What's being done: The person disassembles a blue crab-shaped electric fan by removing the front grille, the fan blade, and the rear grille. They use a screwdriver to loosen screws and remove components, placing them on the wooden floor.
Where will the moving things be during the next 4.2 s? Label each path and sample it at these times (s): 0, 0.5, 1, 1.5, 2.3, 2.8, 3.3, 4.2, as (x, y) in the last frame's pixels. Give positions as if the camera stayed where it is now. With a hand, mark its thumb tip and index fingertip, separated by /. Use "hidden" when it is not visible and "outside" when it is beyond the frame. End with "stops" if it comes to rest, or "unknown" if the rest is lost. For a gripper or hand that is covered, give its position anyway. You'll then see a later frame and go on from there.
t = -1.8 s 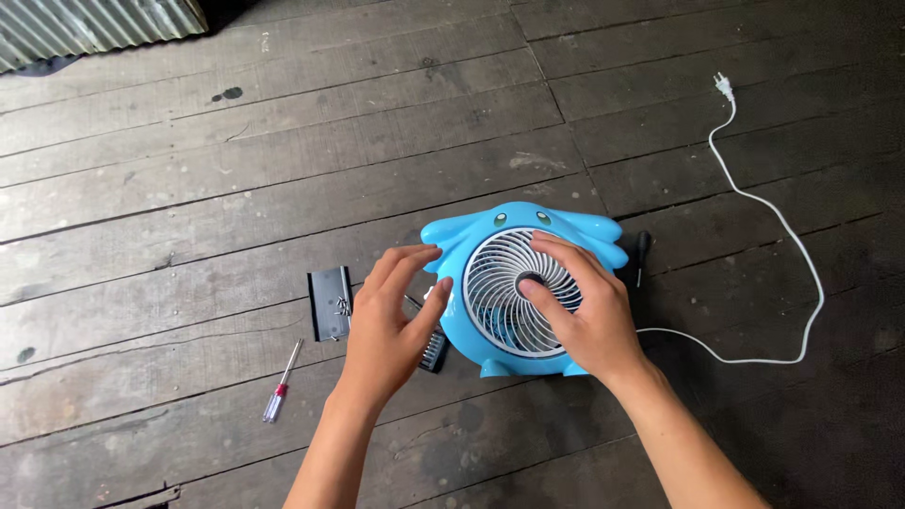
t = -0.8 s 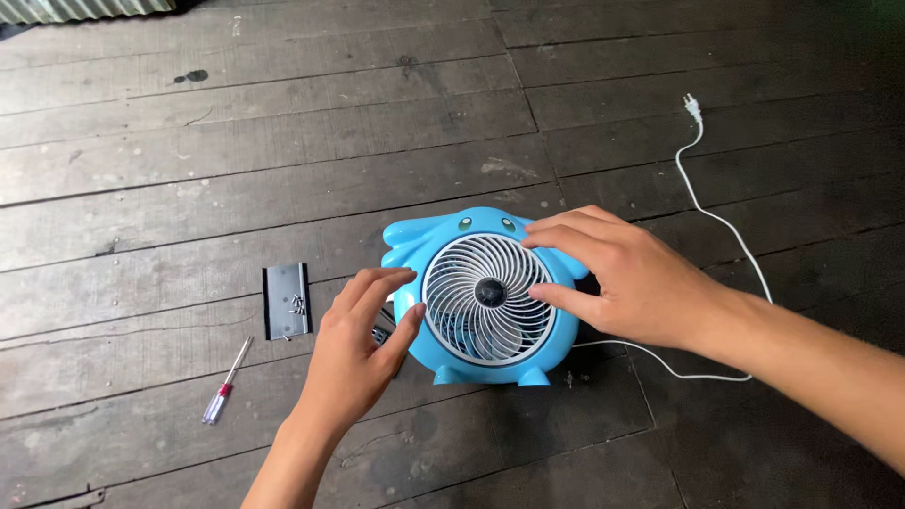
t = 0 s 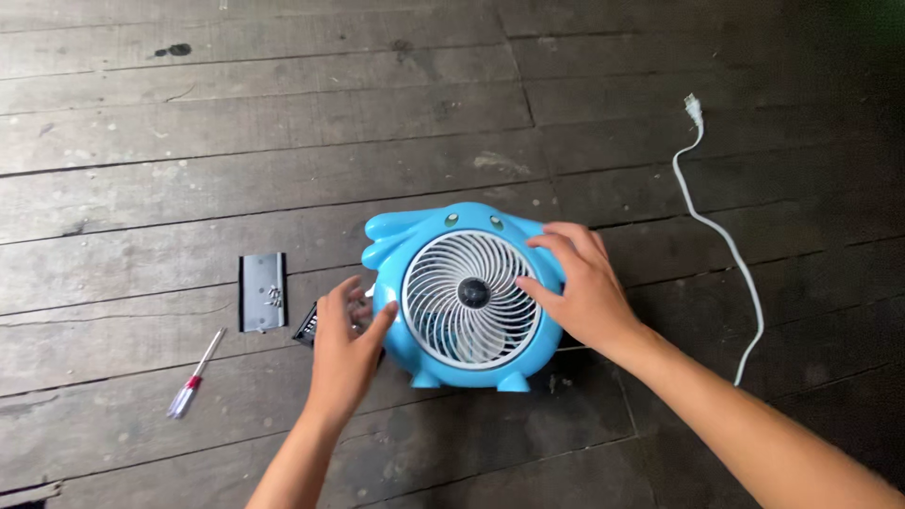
blue crab-shaped fan body: (471, 294) (476, 314) (472, 322) stops
white spiral front grille: (472, 298) (482, 320) stops
round black grille knob: (474, 293) (483, 314) stops
black-handled screwdriver: (597, 266) (597, 266) (597, 266) (605, 273) (540, 311) (538, 323) (504, 341) (316, 306)
left hand: (395, 306)/(357, 274) (412, 337)/(390, 317) (410, 349)/(390, 333) (410, 356)/(395, 337) (367, 324)/(383, 299) (381, 326)/(397, 307) (476, 367)/(473, 348) (316, 335)/(310, 326)
right hand: (523, 285)/(533, 247) (555, 314)/(571, 267) (603, 278)/(603, 266) (607, 281)/(612, 272) (558, 294)/(540, 297) (552, 301)/(535, 307) (522, 317)/(506, 320) (533, 317)/(517, 317)

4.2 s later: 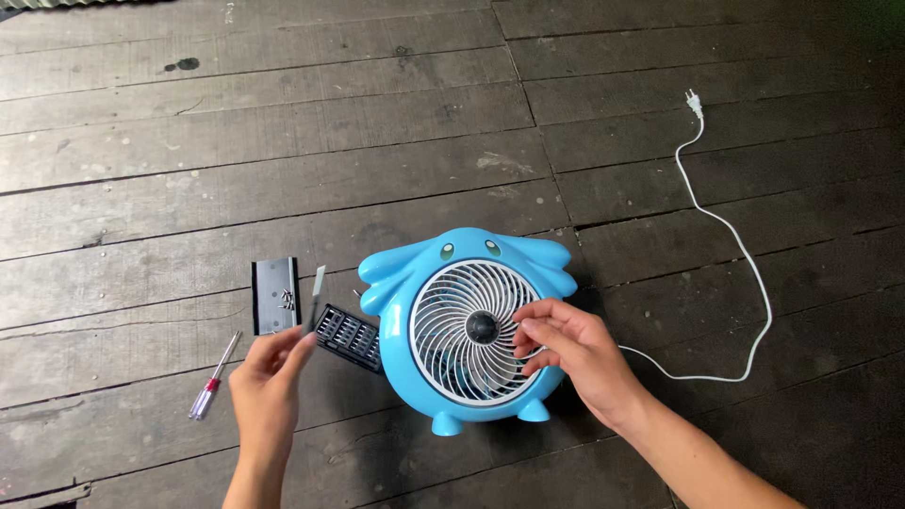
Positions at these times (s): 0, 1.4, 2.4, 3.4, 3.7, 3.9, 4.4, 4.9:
black-handled screwdriver: (312, 311) (301, 370) stops
left hand: (313, 340)/(307, 330) (417, 336)/(363, 306) (434, 347)/(392, 316) (423, 342)/(387, 316) stops
right hand: (530, 323)/(514, 321) (488, 339)/(499, 310) (482, 347)/(478, 313) (485, 352)/(509, 314) (489, 348)/(500, 314) (496, 346)/(494, 309) (488, 347)/(494, 311) (478, 347)/(497, 311)

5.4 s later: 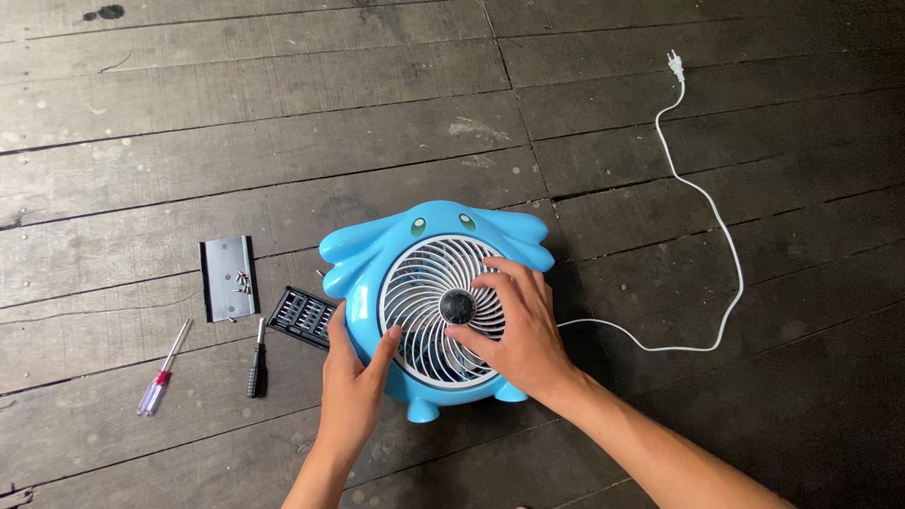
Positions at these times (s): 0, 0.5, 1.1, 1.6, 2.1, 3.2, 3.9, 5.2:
round black grille knob: (457, 307) (456, 307) (456, 307) (458, 306) (456, 307) (500, 277) (505, 269) (477, 285)
left hand: (393, 328)/(359, 298) (393, 329)/(359, 299) (393, 329)/(359, 301) (394, 329)/(360, 300) (395, 331)/(361, 302) (394, 330)/(359, 302) (391, 330)/(358, 302) (484, 311)/(467, 263)
right hand: (452, 334)/(476, 287) (459, 337)/(472, 284) (459, 334)/(469, 279) (459, 332)/(467, 289) (452, 331)/(467, 292) (522, 262)/(492, 286) (529, 256)/(494, 277) (507, 269)/(472, 278)

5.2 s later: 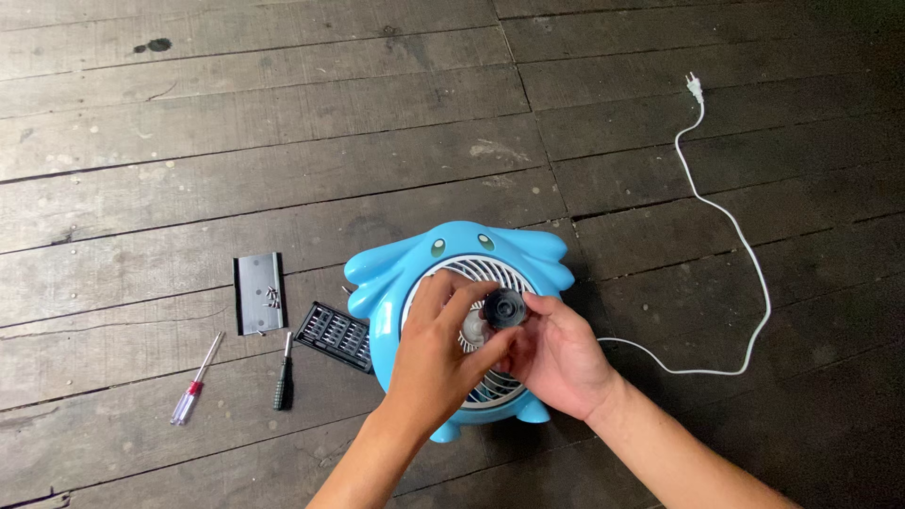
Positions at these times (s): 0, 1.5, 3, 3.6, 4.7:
round black grille knob: (503, 308) (333, 235) stops
left hand: (510, 335)/(494, 287) (320, 229)/(304, 208) (411, 337)/(408, 326) (411, 329)/(406, 325) (412, 323)/(406, 312)
right hand: (532, 292)/(497, 300) (542, 300)/(518, 303) (536, 334)/(536, 321) (553, 334)/(533, 323) (570, 326)/(545, 314)

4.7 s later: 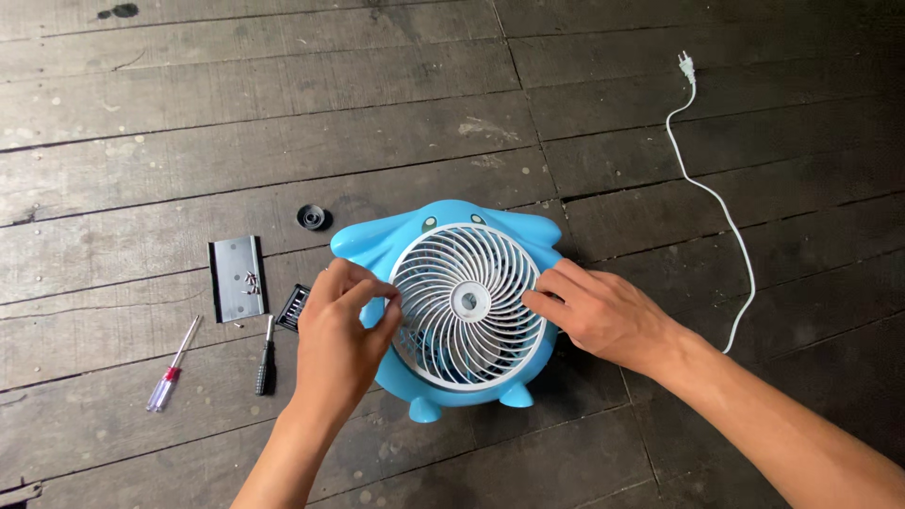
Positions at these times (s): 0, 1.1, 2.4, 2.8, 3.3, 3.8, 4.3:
white spiral front grille: (470, 304) (461, 296) (488, 273) (490, 275) (496, 271) stops
black screwdriver bit case: (297, 310) hidden (326, 311) (305, 284) (280, 267) stops
thin metal extension rod: (331, 270) (331, 270) (331, 270) (331, 270) (296, 285) (257, 302) (216, 321)
left hand: (398, 305)/(392, 293) (374, 278)/(379, 264) (351, 353)/(288, 263) (310, 333)/(275, 230) (334, 304)/(322, 274) (355, 298)/(346, 291) (226, 318)/(193, 314)
right hand: (560, 306)/(535, 294) (545, 295)/(529, 271) (572, 274)/(559, 252) (574, 275)/(561, 253) (579, 273)/(565, 250) stops

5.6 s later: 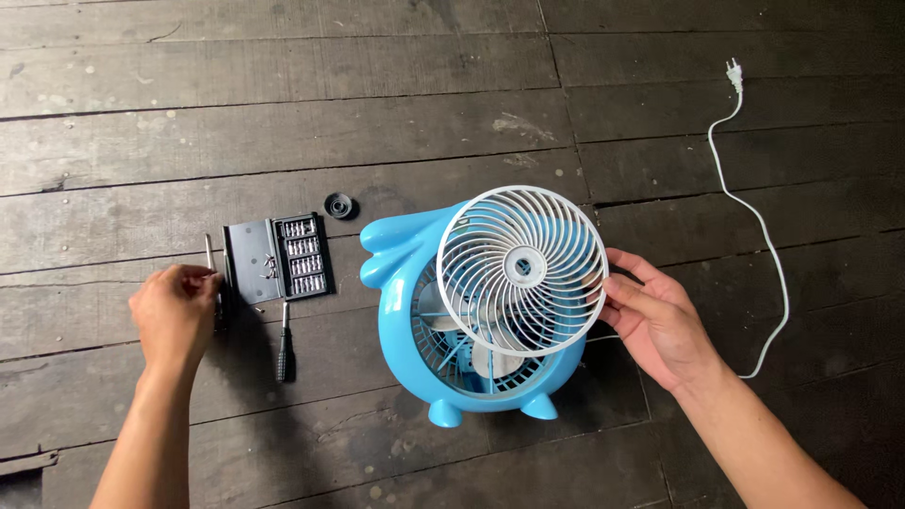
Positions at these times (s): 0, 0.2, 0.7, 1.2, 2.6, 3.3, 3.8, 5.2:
white spiral front grille: (523, 270) (523, 271) (526, 268) (521, 268) (519, 268) (494, 266) (407, 324) (287, 385)
black-handled screwdriver: (284, 346) (284, 346) (217, 325) (213, 289) (207, 280) stops
left hand: (215, 276)/(204, 275) (211, 284)/(200, 304) (220, 319)/(208, 326) (207, 276)/(194, 282) (268, 285)/(255, 292) (366, 311)/(367, 295) (317, 339)/(332, 330) (238, 358)/(233, 349)
right hand: (612, 280)/(597, 255) (612, 280)/(598, 256) (616, 278)/(602, 254) (612, 279)/(597, 253) (610, 276)/(594, 252) (588, 272)/(573, 245) (511, 309)/(493, 282) (564, 295)/(585, 257)

